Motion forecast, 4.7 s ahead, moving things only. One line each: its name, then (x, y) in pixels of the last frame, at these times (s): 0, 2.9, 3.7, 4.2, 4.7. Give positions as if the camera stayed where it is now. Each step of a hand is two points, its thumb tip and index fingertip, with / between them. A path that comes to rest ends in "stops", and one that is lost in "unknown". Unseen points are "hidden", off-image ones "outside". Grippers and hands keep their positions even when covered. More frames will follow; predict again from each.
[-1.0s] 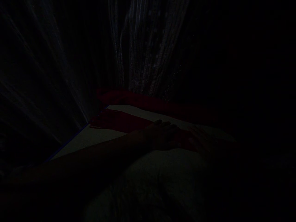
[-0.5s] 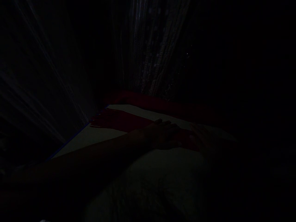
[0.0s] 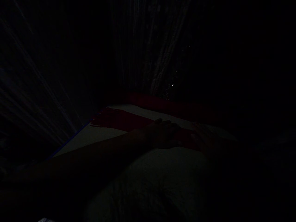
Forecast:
right hand: (193, 140)/(190, 127) (200, 143)/(193, 134) (189, 141)/(185, 129) (188, 140)/(184, 128) (190, 143)/(187, 130)

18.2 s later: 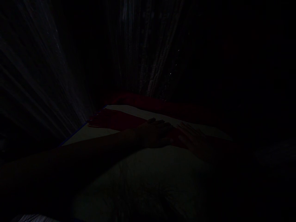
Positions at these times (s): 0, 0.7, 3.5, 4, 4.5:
left hand: (175, 143)/(174, 127) (175, 143)/(176, 128) (173, 146)/(180, 137) stops

